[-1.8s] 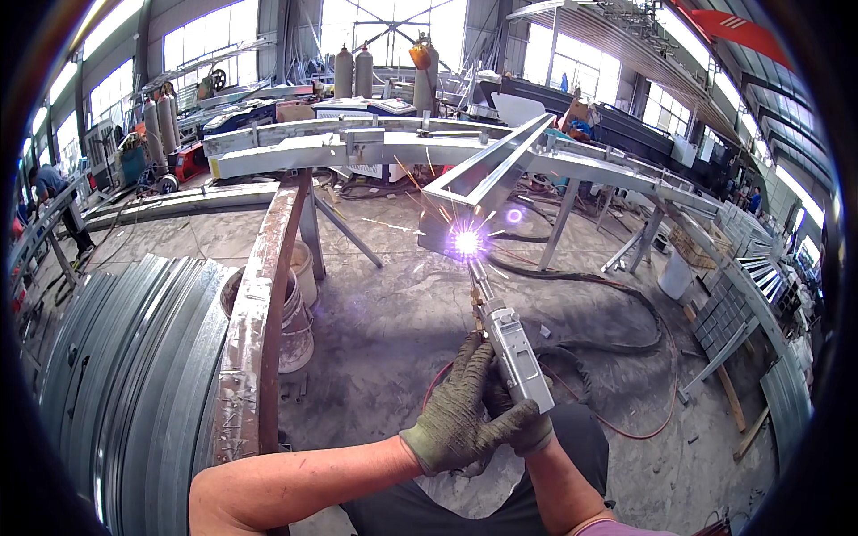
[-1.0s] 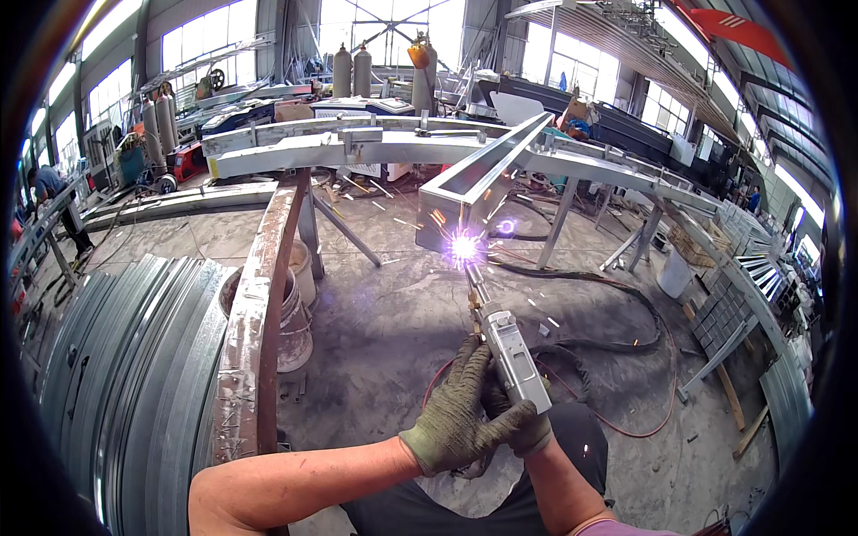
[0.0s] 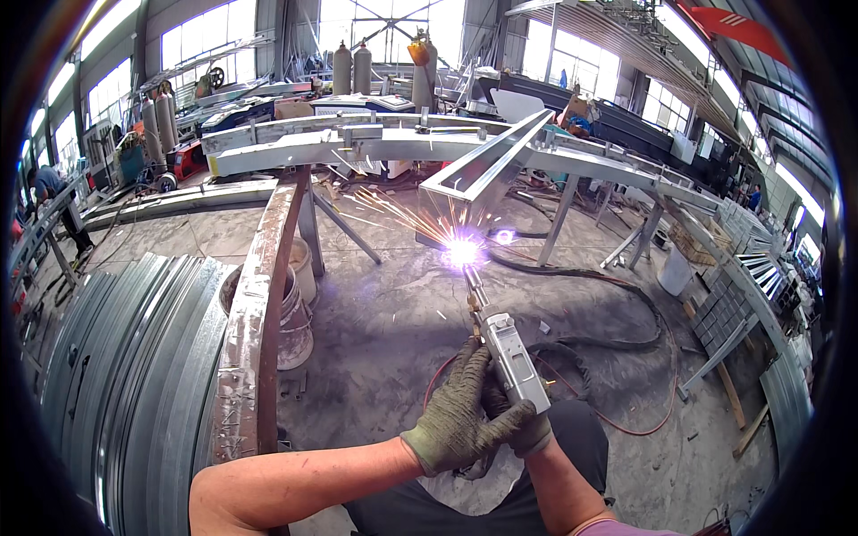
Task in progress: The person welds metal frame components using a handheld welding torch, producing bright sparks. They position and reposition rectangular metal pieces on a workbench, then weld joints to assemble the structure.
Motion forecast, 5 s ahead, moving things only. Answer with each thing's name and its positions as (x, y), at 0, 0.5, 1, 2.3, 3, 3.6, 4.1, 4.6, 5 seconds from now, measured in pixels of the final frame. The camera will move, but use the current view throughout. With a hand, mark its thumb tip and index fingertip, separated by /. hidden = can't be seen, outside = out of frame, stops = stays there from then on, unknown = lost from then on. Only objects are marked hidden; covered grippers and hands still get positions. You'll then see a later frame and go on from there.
silver handheld welding torch: (512, 355) (511, 358) (496, 359) (522, 414) (793, 274) (758, 345) (682, 361) (662, 293) (681, 260)
long rectangular metal frame: (497, 157) (497, 157) (497, 157) (497, 157) (497, 157) (497, 157) (540, 115) (535, 126) (529, 139)
left hand: (531, 411)/(499, 336) (530, 411)/(497, 339) (519, 403)/(496, 354) (477, 489)/(459, 466) (527, 515)/(467, 507) (510, 409)/(459, 421) (555, 168)/(533, 165) (545, 149)/(524, 147) (538, 150)/(521, 147)
right hand: (482, 388)/(484, 376) (483, 386)/(484, 373) (478, 393)/(479, 380) (508, 432)/(512, 417) (782, 278)/(781, 286) (761, 360)/(762, 363) (674, 374)/(674, 407) (654, 285)/(658, 317) (673, 251)/(677, 280)

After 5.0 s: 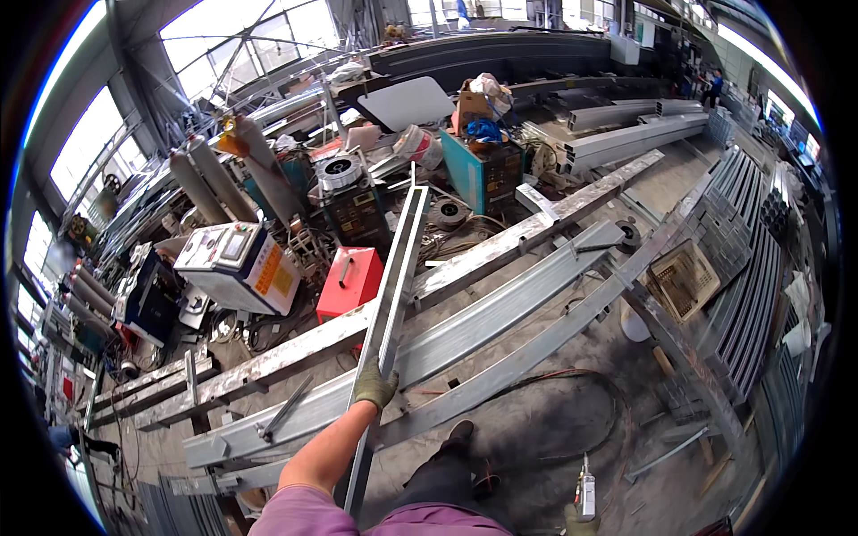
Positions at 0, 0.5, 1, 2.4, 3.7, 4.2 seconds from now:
silver handheld welding torch: (587, 493) (556, 486) (569, 447) (557, 420) (553, 277) (591, 325)
long rectangular metal frame: (378, 362) (382, 345) (377, 346) (371, 366) (466, 420) (488, 428)
left hand: (396, 373)/(375, 360) (390, 361)/(380, 365) (371, 359)/(368, 362) (371, 400)/(347, 383) (426, 475)/(410, 432) (436, 474)/(427, 437)
right hand: (565, 509)/(572, 513) (535, 498)/(546, 506) (549, 463)/(553, 470) (545, 436)/(549, 434) (545, 302)/(546, 291) (582, 344)/(583, 342)

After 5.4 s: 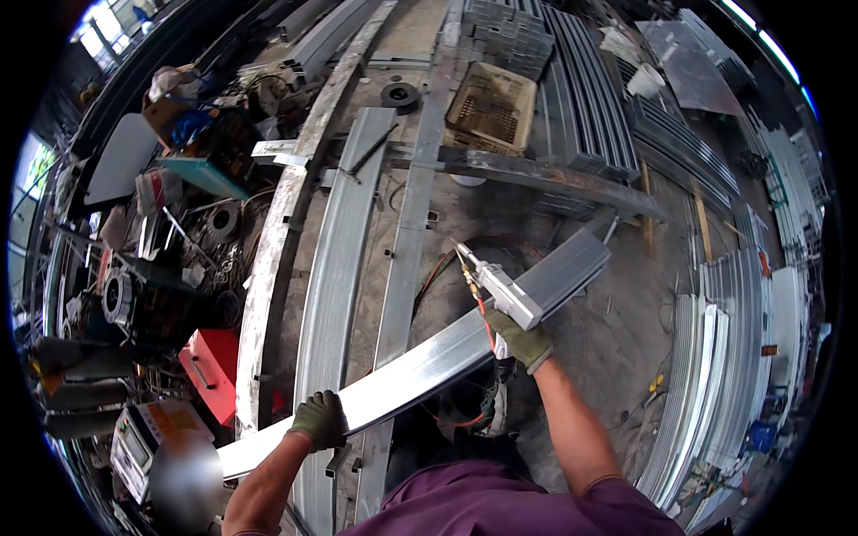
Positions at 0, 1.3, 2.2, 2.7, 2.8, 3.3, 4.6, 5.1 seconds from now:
silver handheld welding torch: (505, 291) (604, 302) (585, 278) (577, 277) (583, 280) (595, 319) (568, 304) (563, 302)
long rectangular metal frame: (382, 389) (358, 346) (433, 312) (436, 311) (440, 303) (478, 285) (468, 289) (469, 289)
left hand: (342, 435)/(328, 401) (319, 366)/(299, 350) (500, 271)/(483, 265) (500, 273)/(485, 266) (500, 272)/(485, 259) (514, 239)/(539, 228) (523, 246)/(547, 236) (527, 249)/(547, 235)
right hand: (486, 312)/(488, 313) (586, 314)/(588, 302) (569, 287)/(571, 285) (562, 286)/(564, 283) (567, 287)/(568, 285) (579, 318)/(580, 317) (550, 308)/(556, 302) (544, 307)/(551, 300)

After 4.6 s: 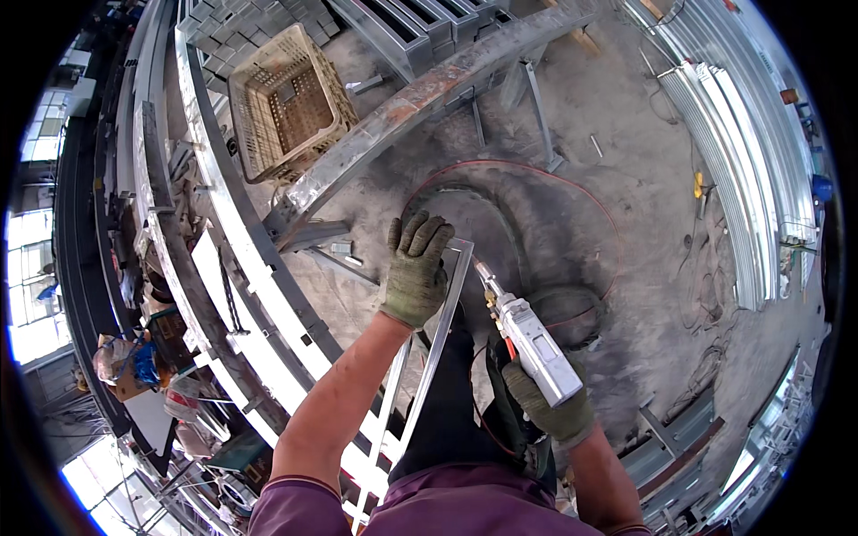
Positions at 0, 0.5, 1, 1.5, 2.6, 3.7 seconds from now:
silver handheld welding torch: (534, 346) (525, 343) (520, 345) (516, 345) (518, 346) (538, 336)
left hand: (433, 265)/(451, 229) (440, 266)/(450, 228) (444, 266)/(452, 229) (449, 266)/(453, 229) (450, 264)/(452, 230) (431, 292)/(405, 251)

